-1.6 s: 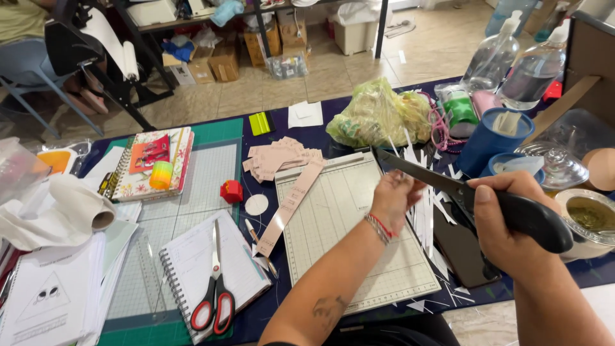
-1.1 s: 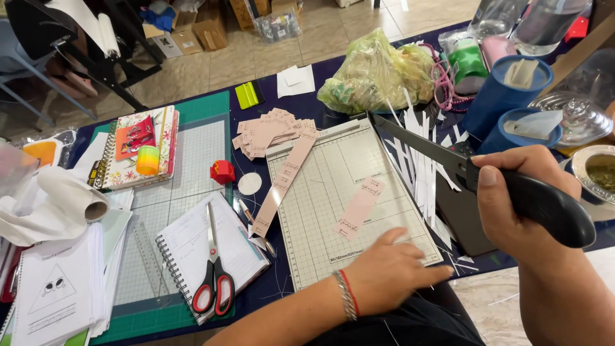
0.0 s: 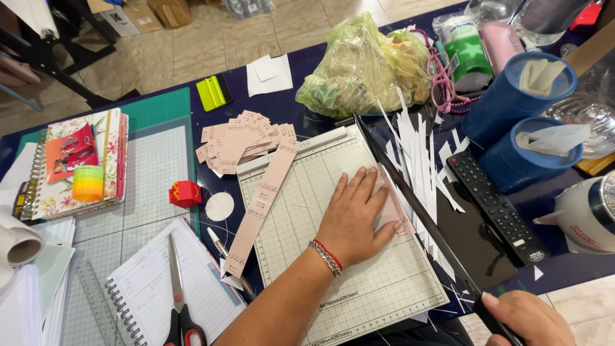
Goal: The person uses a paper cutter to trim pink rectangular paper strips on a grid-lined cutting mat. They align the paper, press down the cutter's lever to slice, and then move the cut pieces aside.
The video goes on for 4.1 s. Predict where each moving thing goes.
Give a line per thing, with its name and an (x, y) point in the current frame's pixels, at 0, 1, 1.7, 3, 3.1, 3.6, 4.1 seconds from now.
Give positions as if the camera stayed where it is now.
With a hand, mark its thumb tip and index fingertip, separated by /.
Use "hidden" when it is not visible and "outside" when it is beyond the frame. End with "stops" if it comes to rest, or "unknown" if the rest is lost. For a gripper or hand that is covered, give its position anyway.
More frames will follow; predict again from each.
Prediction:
black paper cutter lever: (442, 245) (432, 237) (427, 239) (424, 243) (425, 242) (429, 254) (440, 262)
short pink paper label: (395, 207) (391, 203) (389, 206) (387, 206) (387, 205) (379, 211) (342, 305)
left hand: (397, 223)/(387, 186) (397, 222)/(385, 184) (399, 224)/(385, 183) (402, 228)/(384, 184) (401, 227)/(384, 185) (404, 262)/(395, 218) (318, 295)/(327, 285)
right hand: (488, 332)/(485, 296) (482, 337)/(477, 302) (481, 333)/(476, 302) (469, 334)/(473, 309) (467, 333)/(472, 310) (447, 317)/(470, 290) (491, 301)/(504, 277)

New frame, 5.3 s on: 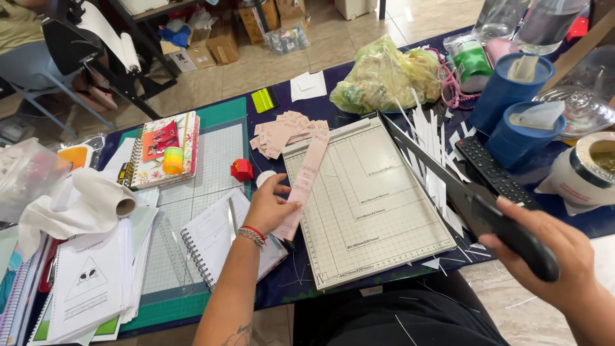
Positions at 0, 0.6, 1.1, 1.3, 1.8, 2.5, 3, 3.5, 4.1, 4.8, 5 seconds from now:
black paper cutter lever: (466, 197) (473, 153) (480, 152) (479, 151) (479, 151) (480, 174) (454, 205) (444, 202) (445, 194) stops
long pink paper strip: (305, 183) (393, 217) (407, 211) (407, 211) (407, 211) (406, 190) (411, 168) (407, 163) (403, 155) stops
left hand: (299, 205)/(285, 177) (355, 230)/(360, 218) (397, 137)/(402, 132) (398, 127)/(410, 122) (418, 176)/(436, 166) (398, 241)/(383, 206) (424, 216)/(400, 183) (422, 210)/(400, 175) (429, 195)/(403, 159) stops
right hand: (484, 238)/(505, 203) (493, 165)/(515, 133) (497, 165)/(516, 133) (497, 167)/(516, 133) (495, 164)/(514, 133) (499, 192)/(514, 169) (486, 250)/(492, 235) (482, 257)/(487, 246) (485, 244)/(485, 232) (485, 252)/(487, 238) (483, 251)/(486, 237)

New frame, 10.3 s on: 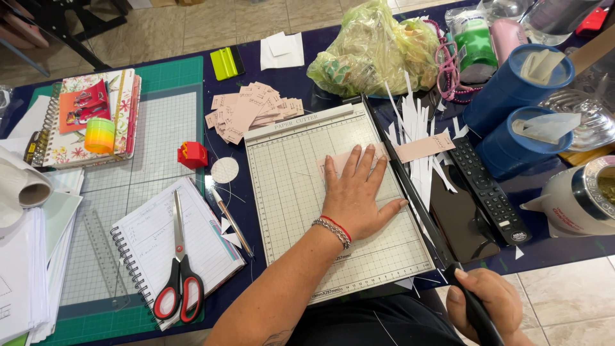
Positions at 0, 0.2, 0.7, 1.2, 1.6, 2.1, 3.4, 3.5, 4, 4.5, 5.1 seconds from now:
black paper cutter lever: (429, 221) (442, 224) (479, 216) (493, 193) (487, 194) (486, 194) (434, 205) (434, 206) (433, 206) (434, 207) (433, 212)
long pink paper strip: (353, 164) (348, 167) (363, 182) (378, 204) (378, 204) (378, 204) (386, 159) stops
left hand: (406, 200)/(384, 158) (406, 203)/(387, 172) (394, 208)/(401, 207) (387, 123)/(391, 122) (361, 132)/(366, 127) (358, 188)/(341, 151) (400, 186)/(378, 143) stops
right hand: (456, 290)/(465, 275) (472, 280)/(479, 267) (501, 235)/(504, 218) (517, 195)/(513, 183) (507, 194)/(505, 183) (506, 196)/(503, 187) (474, 269)/(470, 248) (474, 270)/(470, 248) (473, 270)/(470, 250) (472, 272)/(469, 251) (471, 275)/(474, 253)

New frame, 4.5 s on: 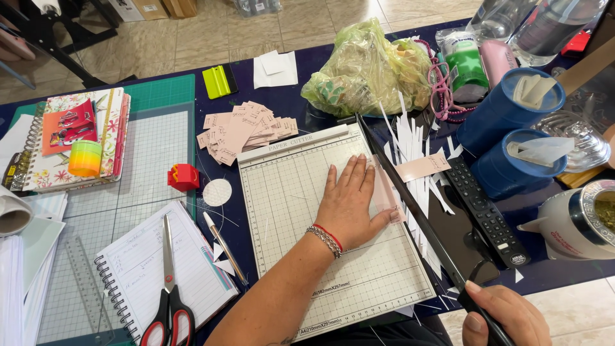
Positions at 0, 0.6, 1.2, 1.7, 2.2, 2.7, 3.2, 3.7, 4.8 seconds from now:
black paper cutter lever: (432, 235) (432, 241) (431, 240) (430, 240) (432, 242) (430, 242) (428, 246) stops
right hand: (475, 306)/(470, 283) (474, 309)/(475, 284) (474, 311)/(475, 285) (474, 310)/(475, 286) (475, 309)/(476, 285) (471, 313)/(474, 289) (466, 318)/(471, 295) (463, 318)/(467, 297) (455, 316)/(459, 298)

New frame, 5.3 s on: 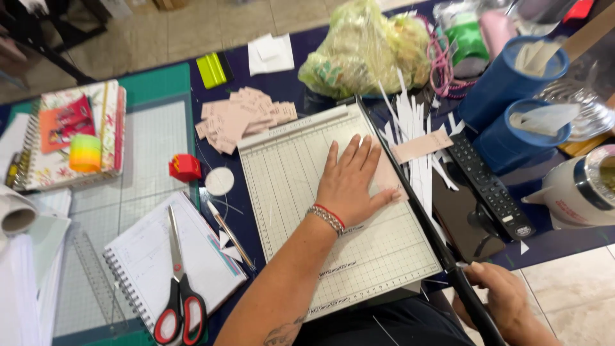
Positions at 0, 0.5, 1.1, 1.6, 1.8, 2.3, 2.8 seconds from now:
black paper cutter lever: (430, 231) (400, 171) stops
long pink paper strip: (384, 173) (396, 205) (375, 225) (203, 87) (242, 111) (236, 117) (241, 115)
short pink paper label: (423, 146) (411, 149) (422, 113) (378, 184) (365, 204) (372, 207) (373, 206)
left hand: (399, 191)/(378, 144) (412, 245)/(392, 192) (355, 216)/(364, 220) (198, 93)/(200, 79) (234, 109)/(247, 94) (233, 117)/(229, 126) (232, 113)/(231, 121)
right hand: (454, 293)/(467, 265) (434, 149)/(410, 132) (441, 132)/(435, 111) (409, 200)/(397, 190) (392, 227)/(376, 206) (400, 242)/(384, 212) (401, 239)/(388, 212)

